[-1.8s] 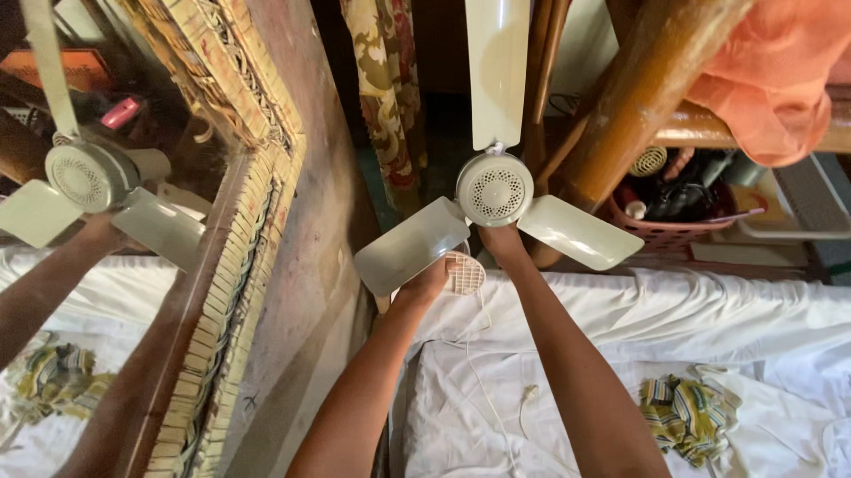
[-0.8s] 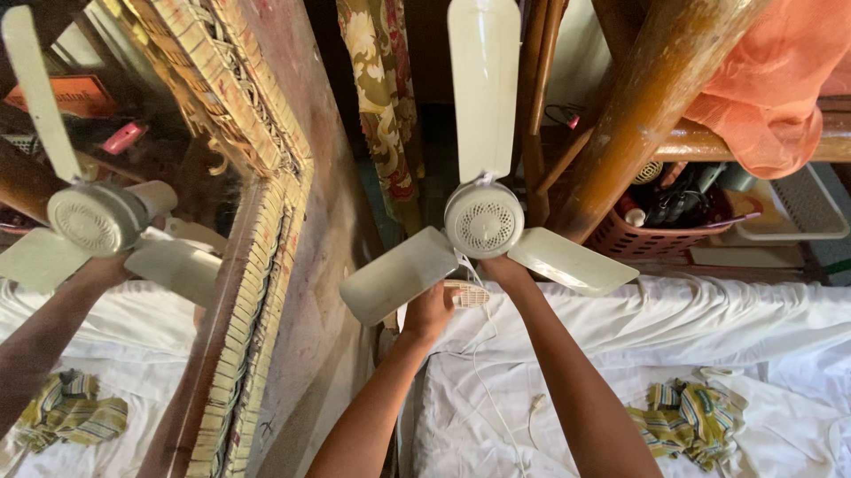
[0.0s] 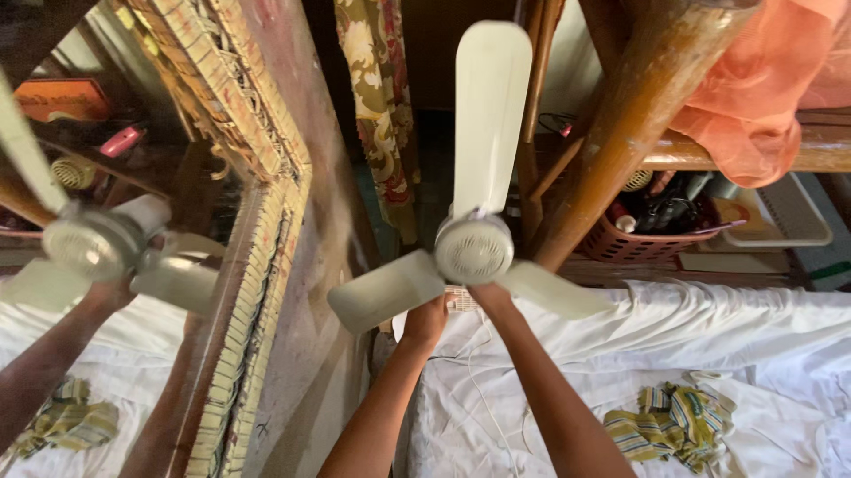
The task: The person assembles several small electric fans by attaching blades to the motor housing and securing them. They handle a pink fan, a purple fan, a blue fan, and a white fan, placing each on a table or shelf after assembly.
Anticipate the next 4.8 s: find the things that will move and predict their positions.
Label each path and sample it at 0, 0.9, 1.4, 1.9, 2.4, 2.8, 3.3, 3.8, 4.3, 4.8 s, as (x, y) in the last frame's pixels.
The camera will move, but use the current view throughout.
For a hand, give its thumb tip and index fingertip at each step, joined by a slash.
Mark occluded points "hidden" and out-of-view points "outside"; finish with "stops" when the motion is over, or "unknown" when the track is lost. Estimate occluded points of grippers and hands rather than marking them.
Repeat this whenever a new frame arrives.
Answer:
white three-blade clip fan: (473, 250) (477, 254) (480, 201) (476, 204) (484, 214) (445, 213) (447, 241) (595, 349) (777, 460) (785, 375)
left hand: (455, 293)/(444, 279) (451, 300)/(432, 279) (438, 311)/(426, 267) (458, 274)/(442, 234) (450, 279)/(446, 235) (433, 273)/(432, 246) (452, 324)/(442, 274) (522, 418)/(529, 351) outside/(650, 432) (643, 455)/(650, 402)
right hand: (456, 252)/(458, 231) (454, 290)/(459, 277) (457, 308)/(464, 281) (466, 285)/(476, 257) (457, 232)/(461, 224) (439, 240)/(443, 236) (437, 269)/(448, 251) (545, 321)/(554, 311) (701, 415)/(705, 391) (711, 363)/(715, 342)

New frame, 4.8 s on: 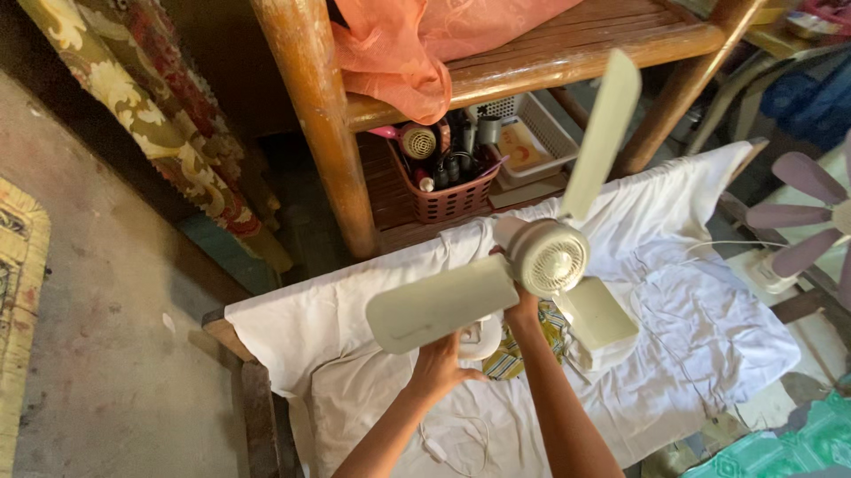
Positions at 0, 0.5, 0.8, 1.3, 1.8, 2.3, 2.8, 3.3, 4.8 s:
white three-blade clip fan: (545, 259) (535, 277) (551, 301) outside outside hidden hidden hidden hidden
left hand: (473, 363)/(464, 318) (457, 319)/(446, 293) (456, 336)/(446, 310) (489, 470)/(482, 433) outside outside unknown
right hand: (505, 271)/(506, 254) (488, 286)/(483, 262) (487, 301)/(489, 278) (531, 452)/(551, 428) outside outside unknown

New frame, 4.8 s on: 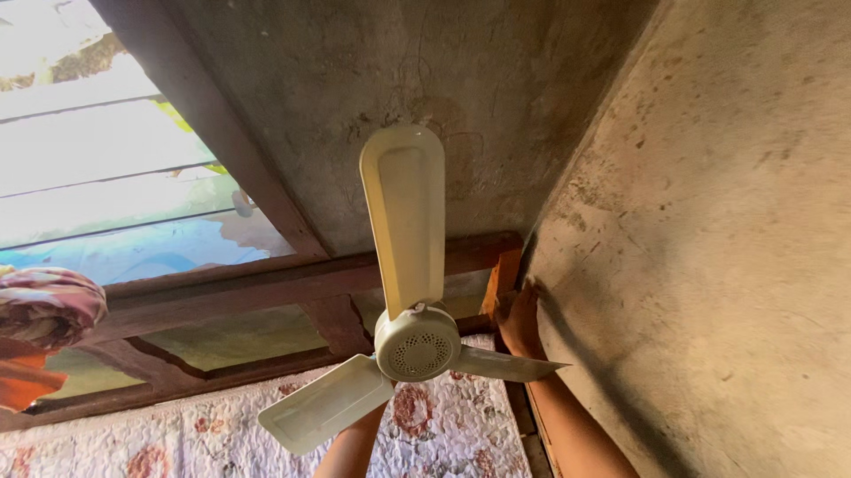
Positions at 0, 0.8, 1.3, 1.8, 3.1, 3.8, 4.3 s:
white three-blade clip fan: (418, 345) (340, 326) (381, 311) (389, 363) (399, 412) stops
left hand: (429, 332)/(416, 314) (392, 338)/(377, 319) (392, 347)/(376, 326) (411, 373)/(396, 349) (383, 411)/(380, 394) (185, 474)/(220, 442) outside
right hand: (493, 299)/(520, 278) (425, 262)/(443, 231) (434, 287)/(453, 255) (392, 401)/(411, 367) (385, 413)/(377, 417) (205, 474)/(209, 474) outside

